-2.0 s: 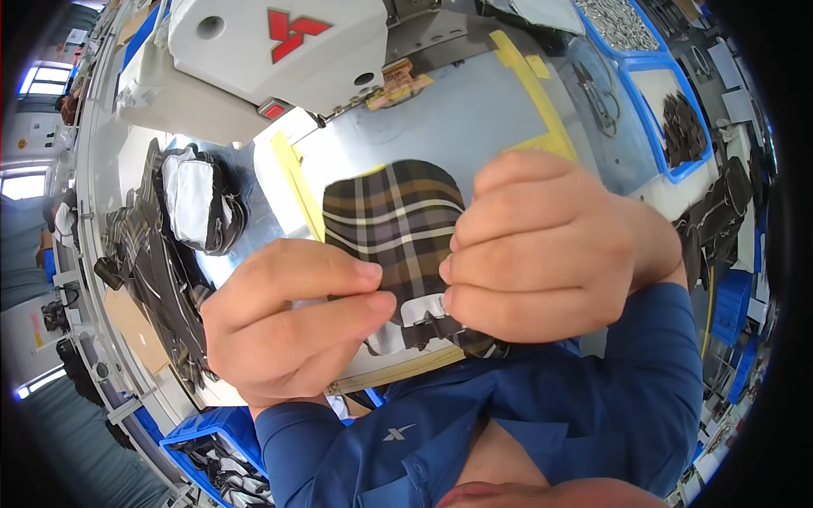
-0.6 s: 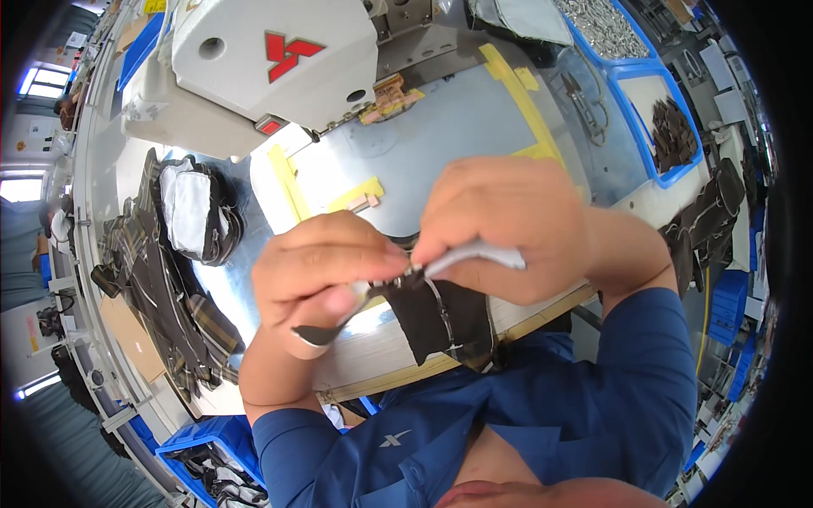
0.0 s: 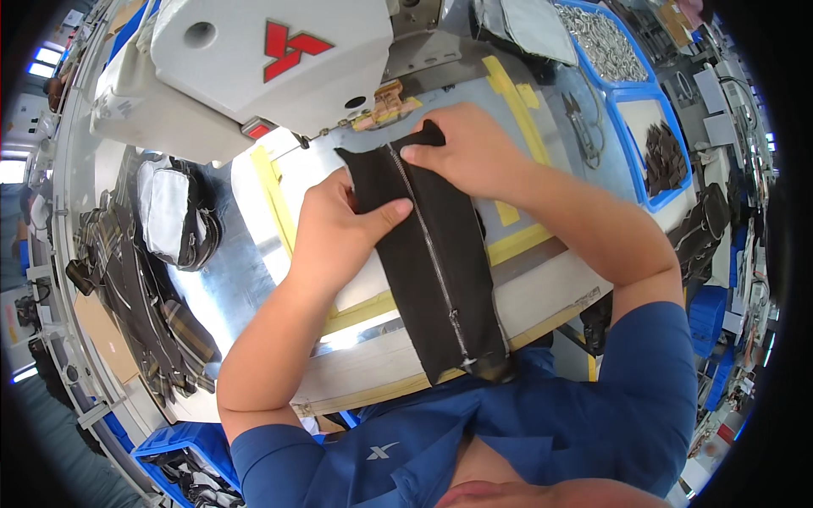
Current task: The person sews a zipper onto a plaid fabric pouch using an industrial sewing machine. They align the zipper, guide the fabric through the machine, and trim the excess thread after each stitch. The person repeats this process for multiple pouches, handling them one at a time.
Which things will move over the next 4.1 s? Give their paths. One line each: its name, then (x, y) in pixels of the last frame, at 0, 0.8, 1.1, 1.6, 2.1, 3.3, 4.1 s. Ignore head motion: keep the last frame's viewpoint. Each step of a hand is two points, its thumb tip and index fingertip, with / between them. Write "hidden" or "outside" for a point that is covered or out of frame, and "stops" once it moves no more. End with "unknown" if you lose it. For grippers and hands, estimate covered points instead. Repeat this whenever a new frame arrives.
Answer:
dark zippered fabric panel with plaid end: (429, 254) (435, 239) (435, 234) (434, 227) (436, 234) (430, 246) (436, 240)
left hand: (406, 202)/(381, 185) (427, 236)/(397, 151) (426, 234)/(394, 142) (426, 235)/(394, 147) (423, 232)/(394, 145) (417, 233)/(385, 145) (417, 229)/(392, 141)
right hand: (403, 154)/(418, 142) (406, 128)/(418, 112) (409, 128)/(432, 124) (422, 171)/(412, 135) (421, 180)/(405, 137) (497, 102)/(505, 94) (654, 135)/(660, 136)

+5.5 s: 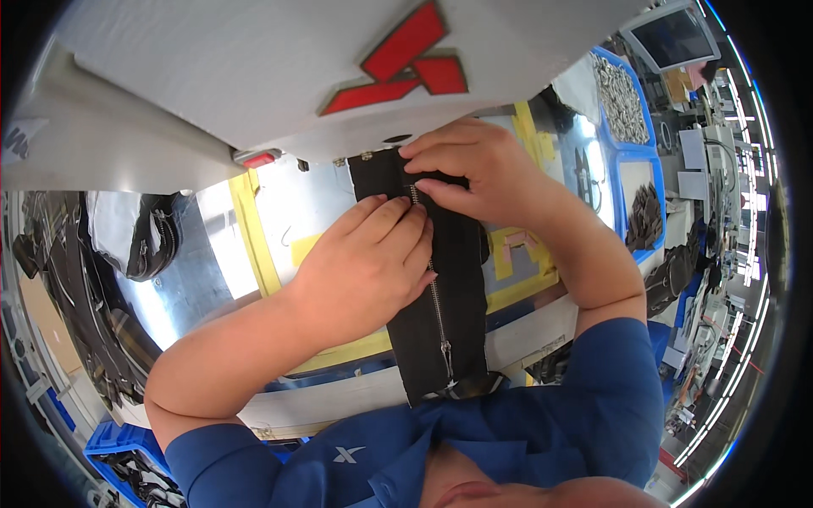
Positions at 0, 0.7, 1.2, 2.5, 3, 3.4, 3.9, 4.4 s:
dark zippered fabric panel with plaid end: (436, 282) (432, 277) (408, 281) (395, 279) (421, 270) (427, 274) stops
small dark fabric tab: (417, 175) (406, 164) (380, 164) hidden hidden (403, 174) (406, 163) (405, 154)
silver metal D-ring: hidden hidden hidden hidden (602, 106) (613, 85) (413, 174) (412, 170)
left hand: (419, 278)/(428, 228) (410, 257)/(402, 182) (395, 250)/(368, 186) (387, 252)/(357, 174) (406, 255)/(392, 179) (412, 266)/(415, 209) (418, 260)/(412, 185) (410, 263)/(408, 184)
right hand: (426, 185)/(416, 168) (431, 191)/(416, 174) (409, 188)/(391, 165) (608, 60)/(607, 64) (600, 111)/(603, 110) (618, 85)/(613, 80) (434, 172)/(419, 162) (428, 159)/(429, 151)

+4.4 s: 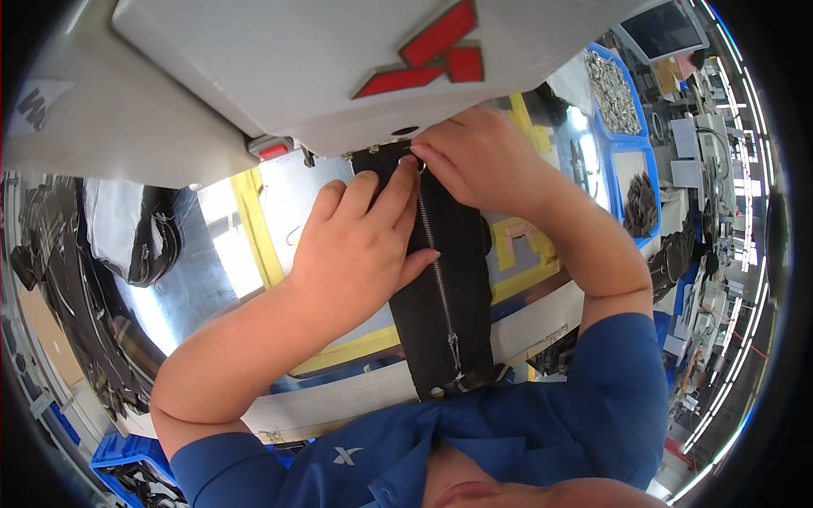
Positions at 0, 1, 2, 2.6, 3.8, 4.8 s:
dark zippered fabric panel with plaid end: (437, 269) (434, 267) (413, 268) (405, 273) stops
silver metal D-ring: (414, 165) (414, 165) (389, 156) hidden hidden hidden
left hand: (414, 258)/(411, 179) (411, 247)/(406, 174) (384, 227)/(370, 170) (387, 240)/(370, 158) (392, 275)/(356, 155) (396, 261)/(361, 149)
right hand: (430, 154)/(430, 146) (429, 170)/(422, 153) (407, 165)/(399, 156) (393, 189)/(390, 151) (378, 245)/(391, 148) (386, 238)/(390, 141)

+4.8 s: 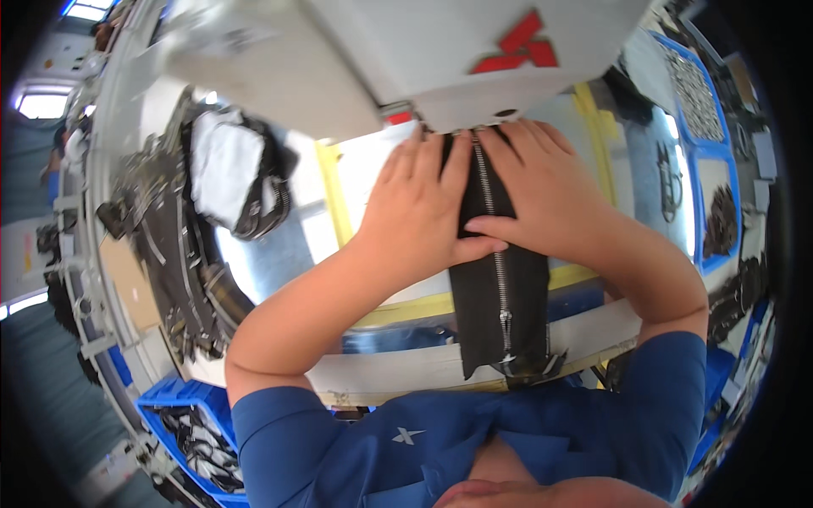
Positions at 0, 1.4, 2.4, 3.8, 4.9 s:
dark zippered fabric panel with plaid end: (498, 254) (525, 303) (525, 303) (510, 252) (514, 250)
small dark zip pouch with white backing: (232, 171) (518, 228) (511, 249) (477, 188) (472, 176)
left hand: (490, 241)/(463, 133) (455, 196)/(443, 161) (456, 200)/(450, 184) (427, 133)/(417, 107) (417, 123)/(407, 106)
right hand: (483, 218)/(490, 128) (518, 201)/(513, 155) (498, 198)/(494, 186) (481, 120)/(492, 120) (487, 116)/(493, 111)

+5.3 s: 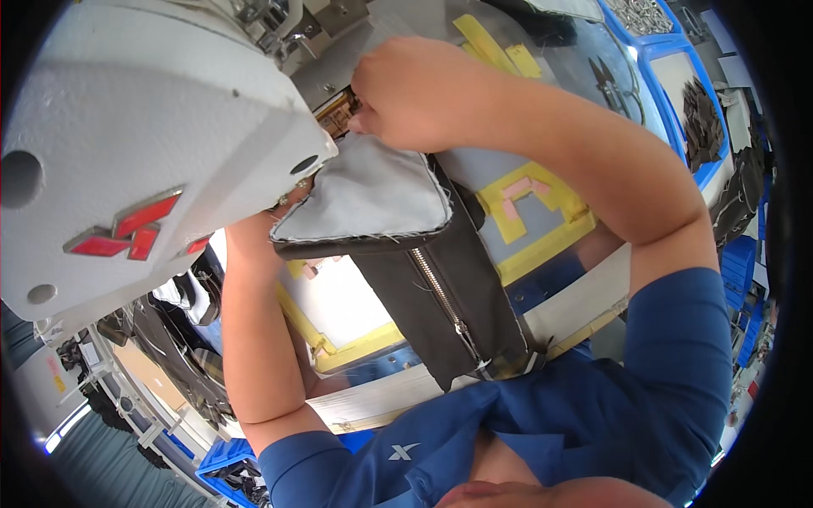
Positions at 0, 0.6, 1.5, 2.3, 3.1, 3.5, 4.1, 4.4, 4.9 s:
dark zippered fabric panel with plaid end: (426, 269) (434, 265) (429, 280) (418, 295) (416, 305) (417, 307) (431, 288) (429, 293) (466, 298)
small dark zip pouch with white backing: (366, 194) (366, 195) (382, 206) (384, 217) (382, 214) (376, 222) (398, 200) (399, 194) (428, 185)
left hand: (304, 165)/(290, 156) (311, 174)/(301, 160) (366, 296)/(317, 249) (399, 282)/(371, 199) (395, 282)/(367, 204) (385, 289)/(359, 212) (407, 274)/(387, 192) (408, 268)/(388, 189) (438, 259)/(439, 216)
right hand: (365, 125)/(381, 109) (371, 121)/(386, 111) (374, 121)/(396, 112) (359, 130)/(379, 120) (371, 122)/(389, 117) (370, 132)/(376, 125) (383, 116)/(403, 108) (366, 89)/(400, 94) (408, 82)/(443, 91)

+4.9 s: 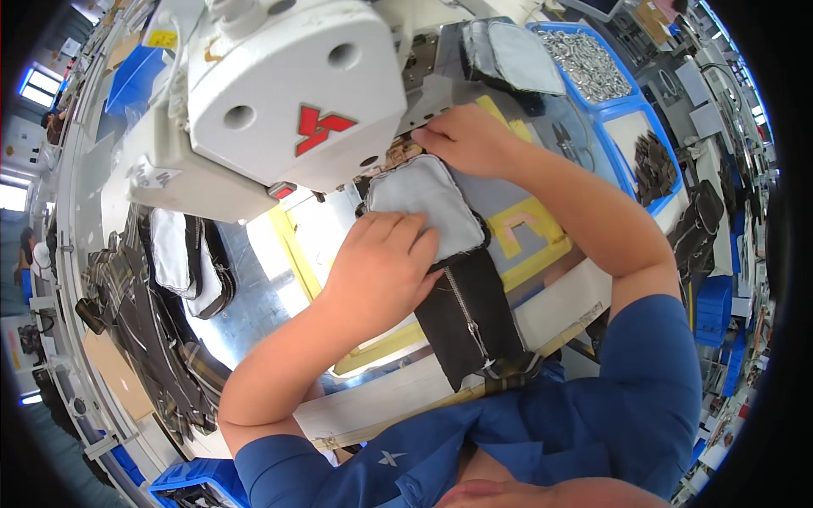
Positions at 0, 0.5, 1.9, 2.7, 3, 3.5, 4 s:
dark zippered fabric panel with plaid end: (453, 286) (408, 314) (371, 290) (432, 283) (463, 279) (452, 285) (438, 283)
small dark zip pouch with white backing: (426, 210) (202, 279) (486, 406) (488, 405) (502, 410) (502, 398) (500, 396)
silver metal D-ring: hidden (320, 298) (471, 412) (469, 372) (480, 378) (479, 366) (477, 363)
left hand: (428, 270)/(432, 232) (114, 297)/(123, 287) (236, 205)/(242, 128) (438, 280)/(425, 249) (434, 303)/(432, 280) (432, 312)/(412, 299) (416, 333)/(445, 340)
right hand: (416, 138)/(439, 148) (484, 335)/(476, 309) (482, 399)/(471, 374) (434, 233)/(412, 203) (541, 380)/(485, 297) (483, 329)/(503, 249) (458, 339)/(503, 289)

